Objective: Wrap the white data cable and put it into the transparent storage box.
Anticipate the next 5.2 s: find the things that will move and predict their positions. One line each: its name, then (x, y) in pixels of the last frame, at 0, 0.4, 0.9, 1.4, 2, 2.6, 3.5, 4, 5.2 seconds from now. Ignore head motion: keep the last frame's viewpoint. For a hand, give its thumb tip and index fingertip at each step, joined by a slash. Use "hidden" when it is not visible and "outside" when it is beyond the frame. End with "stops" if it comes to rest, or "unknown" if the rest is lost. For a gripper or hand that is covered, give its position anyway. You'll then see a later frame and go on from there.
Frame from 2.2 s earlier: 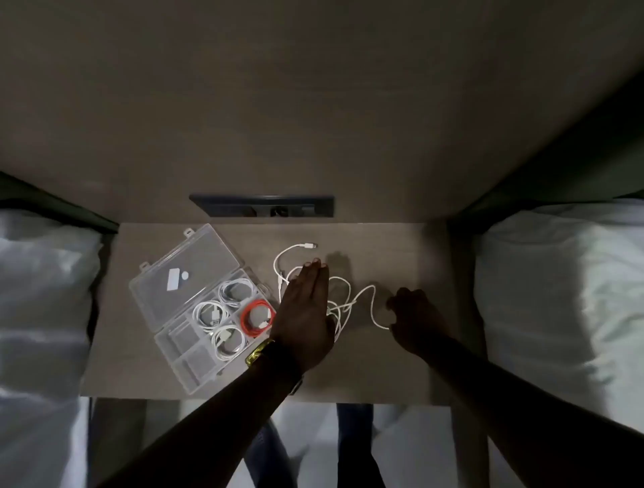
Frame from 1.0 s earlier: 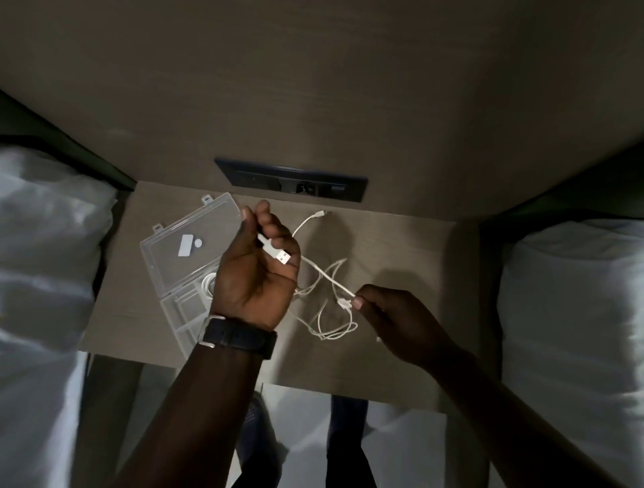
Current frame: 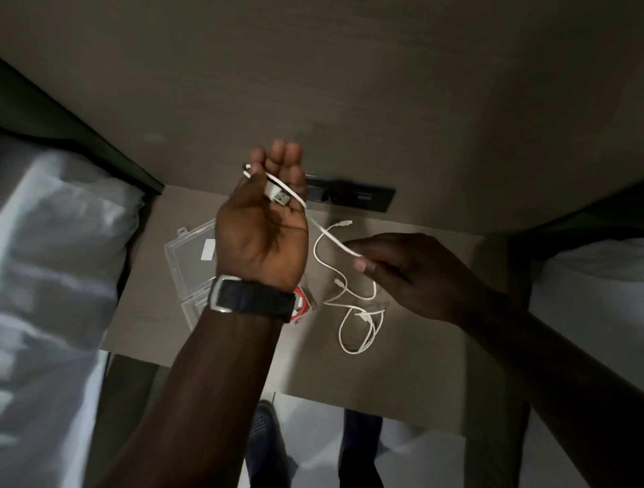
white data cable: (310, 218) (352, 237) (307, 218) (330, 225) (292, 251) (355, 292) (306, 306) (255, 340) (198, 350)
left hand: (267, 166)/(269, 149) (340, 208)/(356, 256) (276, 184)/(279, 173) (330, 213)/(343, 225) (266, 198)/(294, 202) (327, 252)/(335, 287) (306, 279)/(318, 291) (257, 331)/(265, 327) (202, 349)/(192, 347)
right hand: (355, 258)/(342, 247) (376, 212)/(372, 211) (342, 226)/(340, 234) (371, 263)/(381, 273) (341, 328)/(348, 337) (353, 269)/(352, 265) (322, 299)/(316, 301) (275, 326)/(270, 323) (219, 337)/(222, 341)

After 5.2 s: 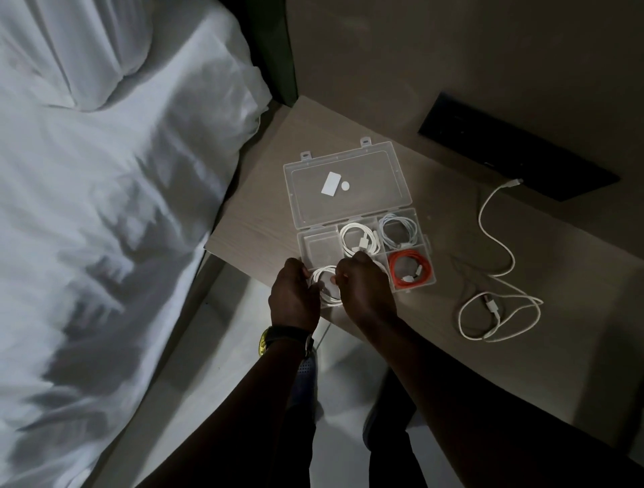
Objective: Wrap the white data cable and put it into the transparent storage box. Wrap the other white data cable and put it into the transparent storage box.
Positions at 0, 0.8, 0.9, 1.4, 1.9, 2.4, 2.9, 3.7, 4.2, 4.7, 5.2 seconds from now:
white data cable: (500, 282) (500, 282) (500, 282) (500, 282) (500, 282) (500, 282) (500, 282) (489, 303) (562, 325) (613, 303) (614, 297)
left hand: (317, 284)/(309, 279) (322, 275)/(301, 276) (323, 276)/(303, 278) (327, 280)/(320, 259) (324, 289)/(320, 269) (325, 286)/(320, 267) (324, 285)/(316, 270) (417, 279)/(422, 268) (516, 292)/(527, 278) (575, 298)/(557, 331) (592, 276)/(615, 286)
right hand: (339, 278)/(340, 283) (341, 310)/(349, 279) (345, 309)/(351, 280) (348, 291)/(346, 265) (350, 281)/(339, 264) (341, 285)/(340, 260) (345, 282)/(342, 260) (495, 275)/(505, 269) (636, 295)/(620, 296) outside (587, 311)/(579, 329)

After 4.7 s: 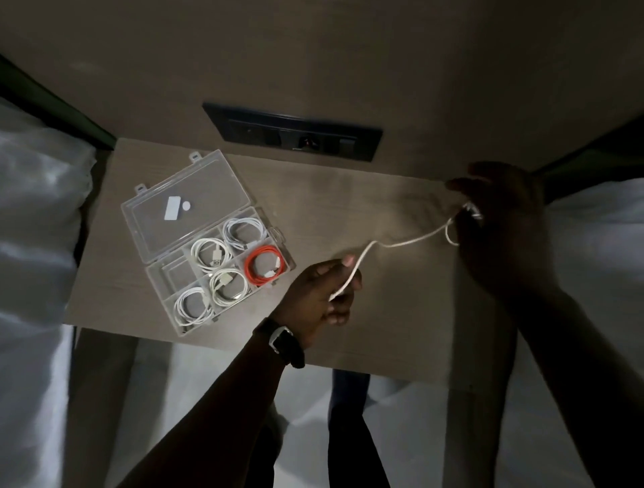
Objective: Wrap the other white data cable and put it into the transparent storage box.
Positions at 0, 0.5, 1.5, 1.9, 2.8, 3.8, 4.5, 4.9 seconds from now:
white data cable: (413, 240) (403, 237) (326, 259) (387, 243) (374, 270) (361, 280) (337, 277) (311, 265)
left hand: (354, 254)/(357, 288) (337, 234)/(347, 239) (288, 180)/(296, 173) (369, 259)/(378, 303) (372, 238)/(388, 287) (342, 231)/(353, 282) (337, 258)/(363, 274) (331, 260)/(342, 277)
right hand: (467, 208)/(458, 186) (381, 259)/(384, 277) (348, 294)/(359, 316) (397, 230)/(404, 227) (392, 232)/(386, 244) (357, 278)/(346, 274) (348, 289)/(350, 290) (378, 286)/(368, 275)

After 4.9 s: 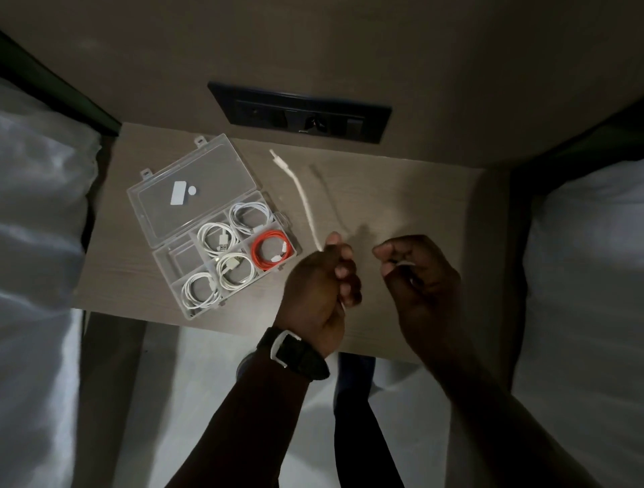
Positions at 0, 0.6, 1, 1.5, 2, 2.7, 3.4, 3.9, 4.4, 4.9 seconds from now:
white data cable: (318, 244) (329, 275) (341, 276) (341, 284) (334, 277) (334, 269) (318, 273) (305, 275) (216, 260) (173, 254)
left hand: (338, 239)/(350, 255) (313, 229)/(319, 240) (333, 243)/(349, 252) (333, 254)/(360, 255) (329, 254)/(353, 252) (326, 258)/(352, 259) (325, 283)/(334, 286) (326, 295)/(330, 295) (182, 296)/(175, 271) (148, 267)/(156, 253)
right hand: (387, 264)/(377, 251) (355, 304)/(344, 307) (354, 274)/(352, 257) (352, 273)/(341, 269) (323, 289)/(319, 261) (325, 278)/(322, 268) (321, 283)/(318, 284) (319, 287)/(310, 287) (214, 249)/(223, 252) (176, 252)/(188, 247)

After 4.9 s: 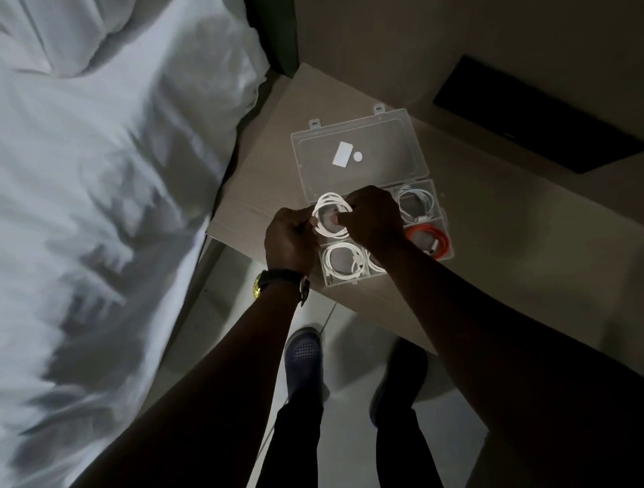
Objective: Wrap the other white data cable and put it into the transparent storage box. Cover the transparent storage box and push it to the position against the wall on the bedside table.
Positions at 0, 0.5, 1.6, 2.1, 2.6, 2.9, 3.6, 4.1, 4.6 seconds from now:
white data cable: (344, 261) (344, 261) (344, 261) (344, 261) (344, 261) (344, 261) (344, 261) (344, 261) (444, 183)
white data cable: (332, 215) (330, 231) (335, 232) (341, 234) (342, 227) (342, 227) (342, 227) (342, 227) (470, 149)
transparent storage box: (374, 219) (374, 219) (374, 219) (374, 219) (382, 224) (383, 232) (380, 240) (377, 227) (480, 184)
left hand: (313, 222)/(320, 209) (317, 220)/(320, 218) (327, 248)/(333, 227) (320, 240)/(326, 218) (305, 221)/(311, 203) (303, 227)/(314, 214) (363, 295)/(339, 243) (365, 276)/(338, 225) (422, 197)/(428, 156)
right hand: (337, 215)/(344, 213) (348, 218)/(345, 221) (354, 224)/(350, 228) (366, 214)/(362, 213) (447, 139)/(427, 147) (457, 184)/(444, 179) (426, 274)/(434, 216) (422, 265)/(434, 215) (483, 235)/(528, 205)

